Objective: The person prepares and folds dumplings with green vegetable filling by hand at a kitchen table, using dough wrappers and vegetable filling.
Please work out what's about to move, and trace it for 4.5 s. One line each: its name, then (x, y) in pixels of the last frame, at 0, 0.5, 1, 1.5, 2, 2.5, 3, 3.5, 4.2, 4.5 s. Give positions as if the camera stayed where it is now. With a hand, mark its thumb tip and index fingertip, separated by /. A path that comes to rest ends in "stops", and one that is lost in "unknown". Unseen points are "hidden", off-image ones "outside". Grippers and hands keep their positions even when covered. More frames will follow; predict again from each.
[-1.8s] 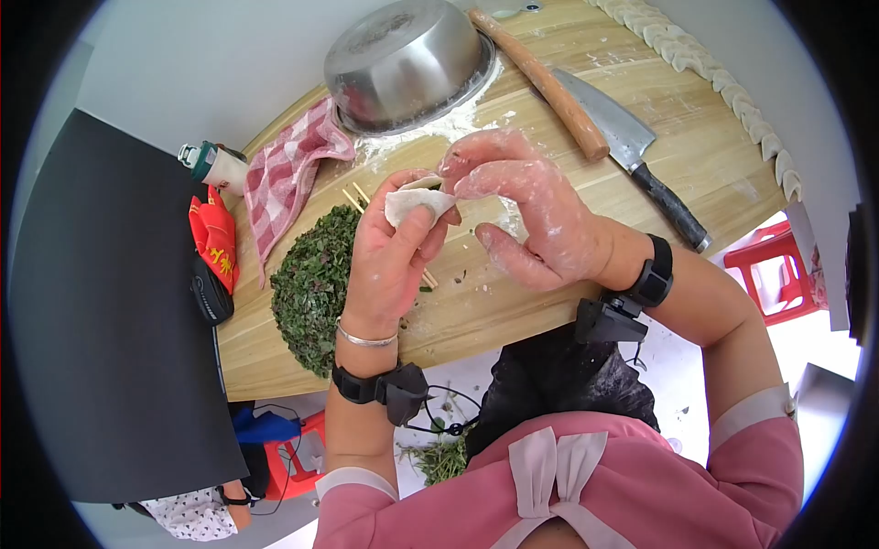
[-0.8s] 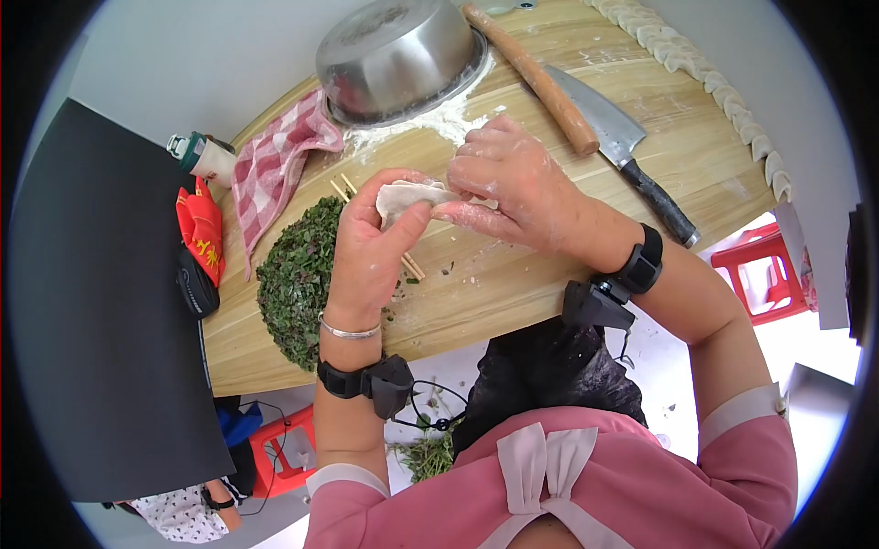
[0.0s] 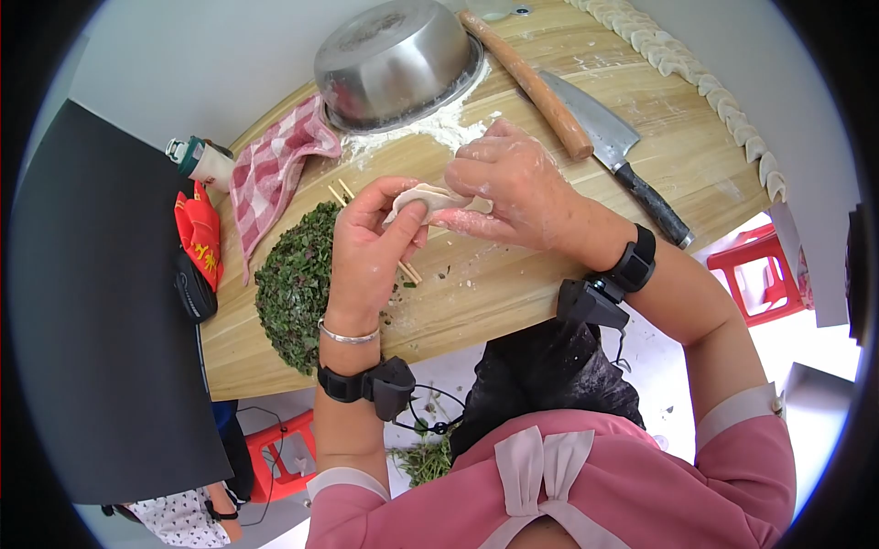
folded white dumpling: (429, 202) (431, 203) (432, 207) (437, 221) (440, 229) (451, 226) (461, 251) (453, 234) (452, 243) (443, 228)
left hand: (416, 204)/(417, 185) (419, 204)/(418, 186) (424, 208)/(420, 187) (431, 216)/(431, 198) (418, 209)/(424, 201) (432, 214)/(444, 199) (456, 231)/(466, 215) (436, 213)/(456, 217) (438, 220)/(448, 214) (436, 211)/(445, 207)
right hand: (450, 205)/(465, 193) (448, 210)/(457, 190) (445, 215)/(455, 200) (444, 225)/(453, 203) (442, 220)/(469, 212) (452, 186)/(473, 199) (443, 203)/(474, 203) (439, 194)/(456, 206) (442, 206)/(465, 211) (445, 197)/(463, 206)

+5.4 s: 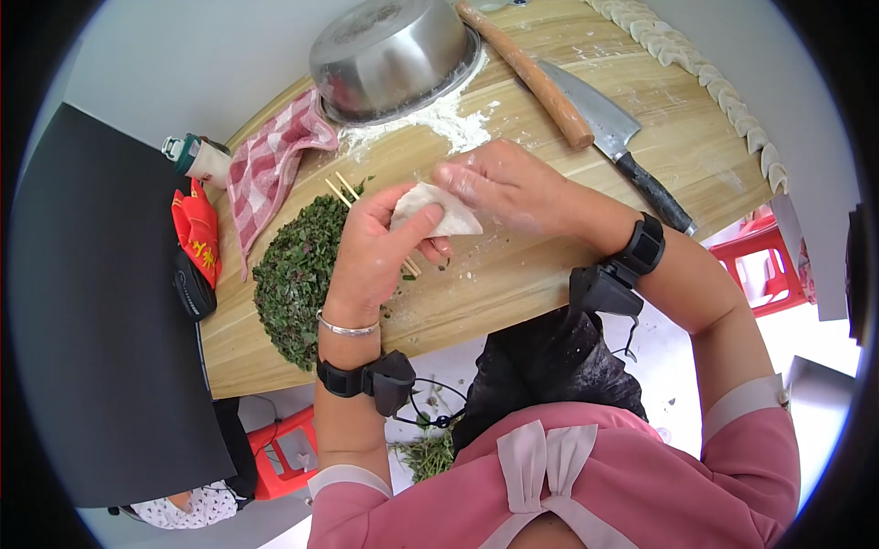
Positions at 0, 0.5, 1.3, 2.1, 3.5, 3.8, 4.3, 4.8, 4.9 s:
folded white dumpling: (437, 210) (431, 202) (405, 195) (402, 178) (446, 253) (444, 238) (439, 214) (445, 212) (441, 207)
left hand: (440, 213)/(447, 199) (429, 200)/(440, 192) (399, 182)/(416, 177) (401, 188)/(400, 161) (428, 197)/(428, 222) (416, 196)/(405, 226) (405, 192)/(401, 223) (420, 188)/(414, 219) (418, 185)/(414, 218)
right hand: (443, 193)/(461, 199) (446, 189)/(463, 190) (440, 184)/(454, 186) (438, 173)/(455, 181) (440, 251)/(440, 262) (434, 237)/(422, 247) (428, 205)/(412, 216) (433, 197)/(429, 212) (433, 190)/(429, 202)

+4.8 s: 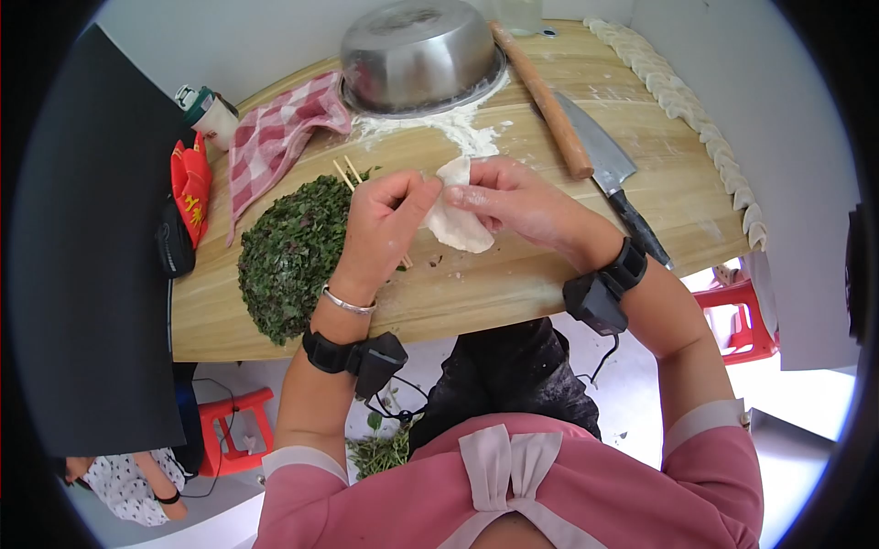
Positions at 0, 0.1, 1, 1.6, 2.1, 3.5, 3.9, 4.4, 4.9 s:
folded white dumpling: (455, 210) (452, 205) (451, 185) (458, 176) (446, 169) (683, 117) (685, 121) (686, 124) hidden
left hand: (437, 184)/(424, 211) (435, 180)/(424, 210) (429, 181)/(422, 208) (429, 175)/(423, 204) (410, 165)/(409, 194) (430, 193)/(428, 151) (430, 189)/(435, 157) (427, 188)/(435, 157) (439, 230)/(437, 203)
right hand: (448, 194)/(437, 208) (450, 187)/(440, 198) (466, 155)/(458, 165) (470, 150)/(465, 155) (455, 189)/(455, 153) (689, 124)/(688, 110) (697, 124)/(694, 117) (711, 113)/(714, 113) (563, 146)/(567, 129)

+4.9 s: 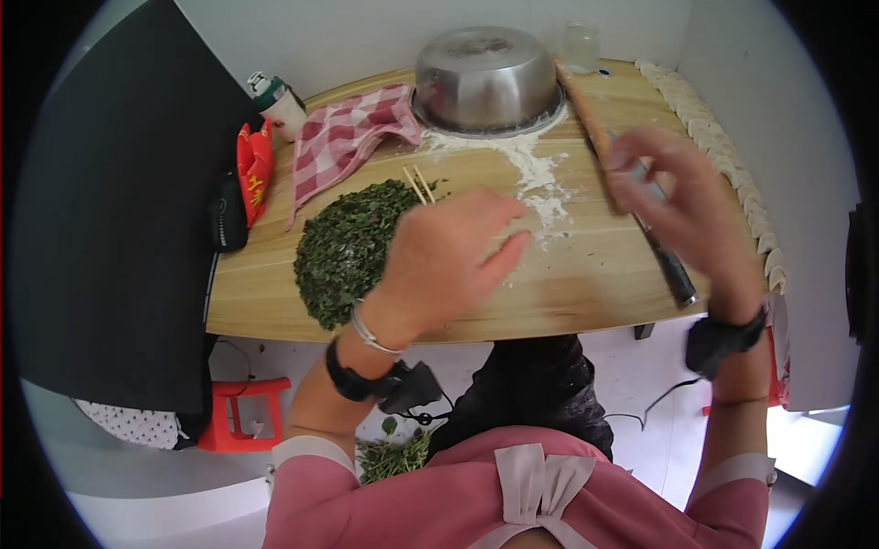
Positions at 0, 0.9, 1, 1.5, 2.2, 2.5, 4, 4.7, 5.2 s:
red and white checked towel: (343, 135) (322, 104) (320, 112) stops
stack of round dough wrappers: hidden (342, 146) (342, 146) (342, 146) (342, 146) (338, 149) (469, 119) (530, 181) (530, 181)
left hand: (517, 235)/(518, 213) (297, 108)/(288, 92) (298, 123)/(289, 103) (294, 151)/(292, 140) (326, 118)/(319, 131) (330, 122)/(315, 134) (445, 127)/(440, 94) (448, 172)/(451, 159) (491, 216)/(484, 206)
right hand: (621, 180)/(624, 167) (469, 222)/(470, 216) (468, 223)/(469, 217) (468, 225)/(469, 220) (460, 243)/(461, 237) (462, 236)/(464, 225) (539, 122)/(530, 142) (524, 162)/(522, 162) (522, 161)/(528, 167)

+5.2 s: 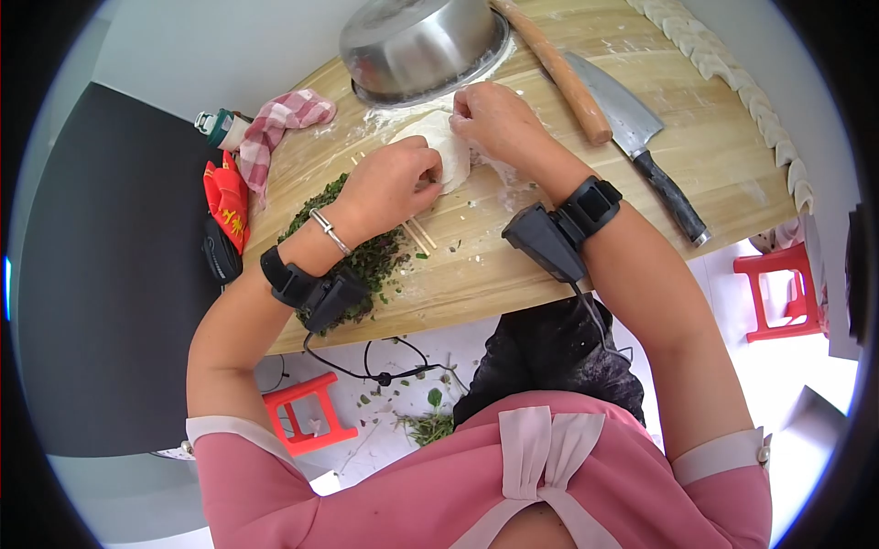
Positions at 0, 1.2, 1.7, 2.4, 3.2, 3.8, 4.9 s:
single dough wrapper: hidden (374, 123) (395, 130) (392, 279) (326, 329) (352, 322) (356, 323)
pair of wooden chopsticks: (413, 226) (413, 226) (413, 226) (413, 226) (402, 189) (356, 183) (430, 145)
left hand: (437, 188)/(428, 180) (357, 108)/(356, 109) (373, 108)/(389, 102) (322, 285)/(376, 235) (297, 340)/(310, 302) (314, 334)/(332, 297) (320, 332)/(339, 298)
right hand: (459, 118)/(470, 120) (436, 138)/(440, 138) (402, 109)/(384, 113) (382, 266)/(377, 252) (412, 248)/(402, 248) (323, 228)/(314, 218) (409, 122)/(403, 139)

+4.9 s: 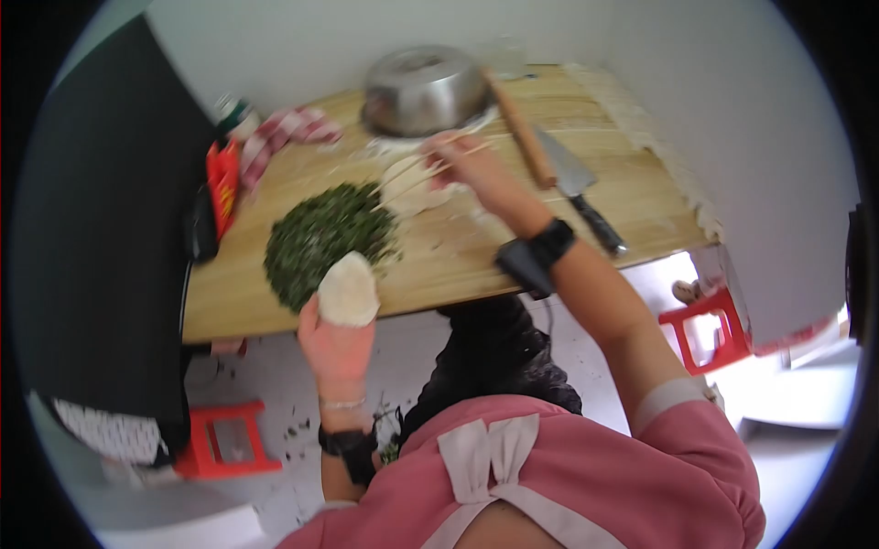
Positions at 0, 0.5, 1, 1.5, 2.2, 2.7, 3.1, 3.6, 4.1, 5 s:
single dough wrapper: (349, 291) (344, 295) (342, 280) (350, 236) (341, 245) (341, 254) (359, 252) (362, 249) (377, 250) (381, 240)
pair of wooden chopsticks: (430, 169) (425, 194) (418, 181) (407, 197) (432, 162) (400, 244) stops
portion of chopped green filling: hidden hidden hidden (346, 232) (341, 245) (340, 254) (358, 254) hidden hidden hidden
left hand: (314, 294)/(339, 266) (313, 297)/(335, 268) (307, 281)/(336, 253) (312, 235)/(345, 208) (305, 246)/(331, 218) (299, 260)/(327, 224) (320, 262)/(349, 223) (370, 257)/(362, 230) (377, 250)/(376, 230) (374, 242)/(372, 225)
right hand: (434, 141)/(421, 154) (427, 172)/(414, 183) (434, 156)/(421, 166) (420, 164)/(406, 180) (434, 141)/(418, 149) (410, 247)/(395, 235) (393, 284)/(393, 275) (391, 234)/(394, 223) (391, 234)/(393, 216) (406, 255)/(424, 242)

